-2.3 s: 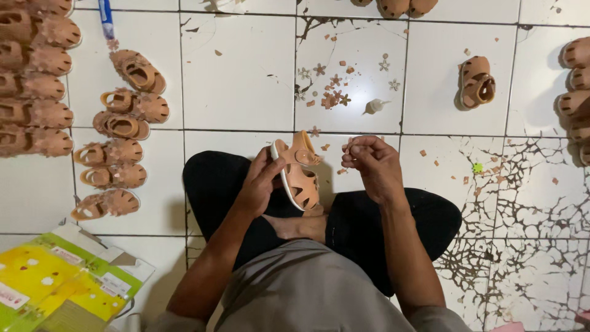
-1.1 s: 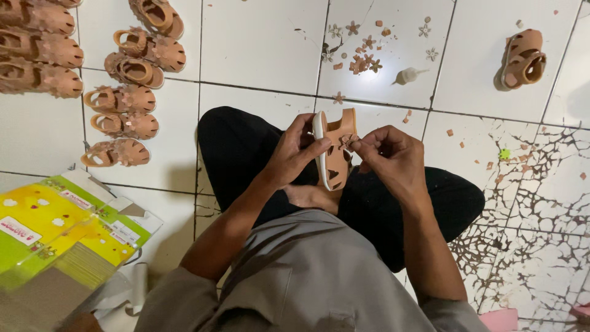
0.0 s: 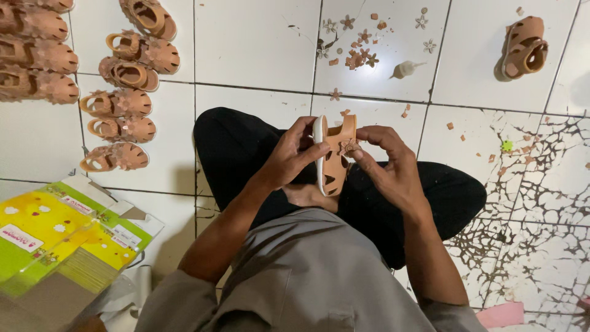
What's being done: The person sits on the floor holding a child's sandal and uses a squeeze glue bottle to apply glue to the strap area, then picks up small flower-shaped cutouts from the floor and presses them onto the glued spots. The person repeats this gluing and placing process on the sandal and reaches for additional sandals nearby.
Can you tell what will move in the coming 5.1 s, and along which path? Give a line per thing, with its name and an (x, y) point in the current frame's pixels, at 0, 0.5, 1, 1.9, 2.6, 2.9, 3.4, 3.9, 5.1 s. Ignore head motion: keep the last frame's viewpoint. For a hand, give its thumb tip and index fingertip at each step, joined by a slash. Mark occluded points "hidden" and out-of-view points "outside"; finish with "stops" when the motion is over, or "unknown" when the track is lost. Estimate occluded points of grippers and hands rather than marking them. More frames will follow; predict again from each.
tan child's sandal: (334, 154) (337, 158) (339, 160) (343, 162) (341, 161) (338, 153) (335, 146) (313, 128) (319, 114)
white squeeze glue bottle: (404, 69) (404, 69) (404, 69) (404, 69) (404, 69) (404, 69) (404, 69) (404, 69) (353, 159)
small flower cutout: (347, 148) (347, 154) (348, 159) (354, 160) (349, 167) (350, 149) (351, 142) (317, 145) (329, 136)
left hand: (327, 147)/(326, 125) (330, 152)/(330, 129) (332, 158)/(331, 132) (337, 154)/(339, 131) (333, 161)/(335, 131) (331, 143)/(330, 123) (329, 140)/(322, 115) (295, 99)/(323, 101) (292, 96)/(326, 92)
right hand: (355, 151)/(359, 134) (349, 158)/(349, 147) (348, 159)/(343, 155) (357, 162)/(352, 161) (352, 167)/(351, 169) (359, 152)/(362, 142) (363, 149)/(370, 147) (397, 100)/(417, 93) (354, 165)/(352, 148)

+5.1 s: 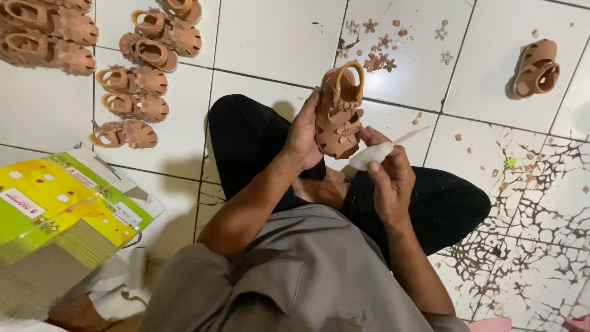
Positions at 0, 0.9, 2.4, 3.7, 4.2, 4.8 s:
tan child's sandal: (339, 111) (332, 111) (336, 116) (334, 117) (306, 114) (297, 99)
white squeeze glue bottle: (372, 155) (386, 172) (389, 165) (394, 171) (446, 114) (422, 85)
small flower cutout: (347, 133) (322, 137) (324, 139) (322, 142) (290, 135) (287, 119)
left hand: (315, 90)/(348, 90) (310, 94)/(342, 96) (313, 97)/(345, 100) (311, 99)/(345, 101) (281, 100)/(320, 103) (281, 87)/(312, 83)
right hand: (372, 162)/(372, 145) (393, 169)/(406, 168) (393, 168)/(435, 175) (396, 170)/(412, 168) (437, 119)/(443, 115) (414, 85)/(427, 80)

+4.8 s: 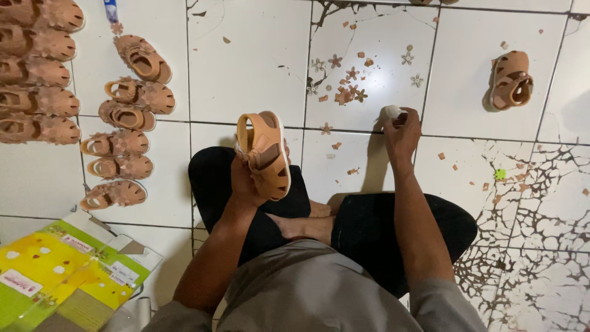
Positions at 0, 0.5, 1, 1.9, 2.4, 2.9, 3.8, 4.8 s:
tan child's sandal: (264, 155) (262, 157) (263, 158) (275, 160) (297, 162) (301, 166) (303, 166) (311, 191)
small flower cutout: (255, 175) (255, 178) (256, 179) (269, 180) (292, 184) (296, 189) (298, 189) (301, 207)
small flower cutout: (325, 128) (324, 128) (324, 128) (325, 161) (308, 189) (309, 195) (306, 194) (312, 213)
left hand: (244, 148)/(277, 136) (246, 142)/(274, 140) (246, 142)/(272, 141) (255, 146)/(278, 144) (273, 145)/(296, 141) (276, 151)/(299, 142) (276, 147)/(302, 144) (300, 157)/(319, 169)
right hand: (386, 114)/(398, 108) (328, 132)/(334, 125) (320, 127)/(328, 122) (330, 161)/(330, 154) (324, 188)/(321, 188) (324, 190)/(322, 195) (316, 189)/(319, 194) (315, 216)/(312, 211)

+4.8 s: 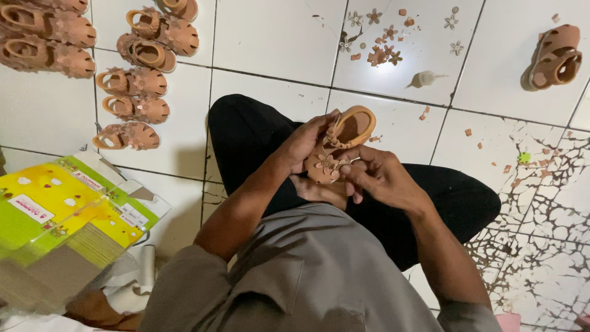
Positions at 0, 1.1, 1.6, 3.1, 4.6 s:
tan child's sandal: (339, 146) (336, 167) (335, 165) (343, 112) (344, 118)
white squeeze glue bottle: (422, 79) (422, 79) (422, 79) (428, 142) (417, 171)
small flower cutout: (324, 163) (318, 176) (316, 175) (369, 114) (371, 111)
small flower cutout: (343, 163) (337, 185) (333, 184) hidden hidden
left hand: (331, 111)/(348, 126) (339, 131)/(351, 145) (339, 130)/(350, 144) (317, 113)/(326, 90) (317, 136)/(315, 100)
right hand: (344, 169)/(340, 165) (339, 189)/(338, 194) (342, 188)/(334, 181) (433, 142)/(430, 135) (415, 167)/(427, 162)

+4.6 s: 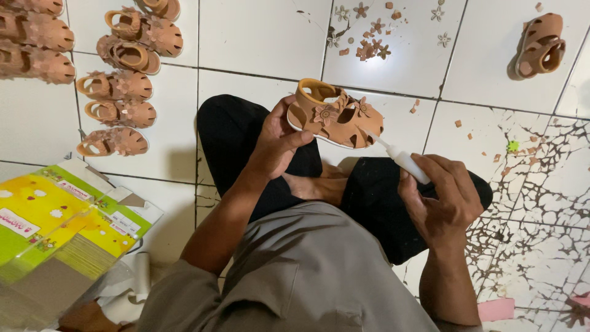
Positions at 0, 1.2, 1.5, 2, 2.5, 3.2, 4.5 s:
tan child's sandal: (335, 115) (339, 116) (338, 116) (337, 116) (337, 117) (338, 118) (315, 95)
white squeeze glue bottle: (410, 166) (413, 166) (413, 165) (414, 168) (411, 166) (414, 166) (399, 72)
small flower cutout: (362, 107) (366, 110) (366, 110) (364, 109) (365, 111) (365, 112) (334, 85)
left hand: (309, 134)/(306, 98) (310, 135)/(310, 97) (309, 135)/(308, 97) (308, 135)/(307, 98) (309, 135)/(309, 97) (309, 136)/(310, 99) (291, 107)/(288, 77)
right hand: (408, 162)/(420, 156) (411, 160)/(426, 155) (411, 158)/(454, 168) (412, 162)/(436, 164) (410, 165)/(431, 158) (411, 162)/(432, 153) (410, 78)/(420, 69)

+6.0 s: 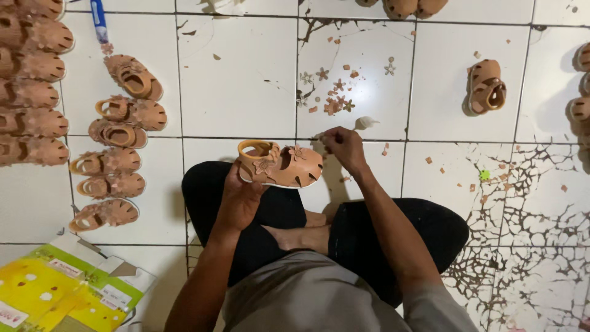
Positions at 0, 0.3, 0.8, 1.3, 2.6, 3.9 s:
tan child's sandal: (280, 165) (260, 156) (264, 141) (284, 154) (285, 172) (300, 187)
small flower cutout: (297, 152) (275, 144) (280, 127) (305, 140) (308, 160) hidden
small flower cutout: (323, 74) (323, 74) (329, 82) (315, 169) (307, 175) (308, 204)
left hand: (257, 182)/(256, 154) (239, 174)/(235, 144) (243, 161)/(241, 132) (262, 180)/(256, 145) (268, 197)/(259, 157) (279, 164)/(300, 155)
right hand: (323, 137)/(323, 133) (324, 71)/(330, 62) (328, 78)/(329, 75) (320, 172)/(321, 165) (311, 175)/(316, 178) (307, 210)/(309, 195)

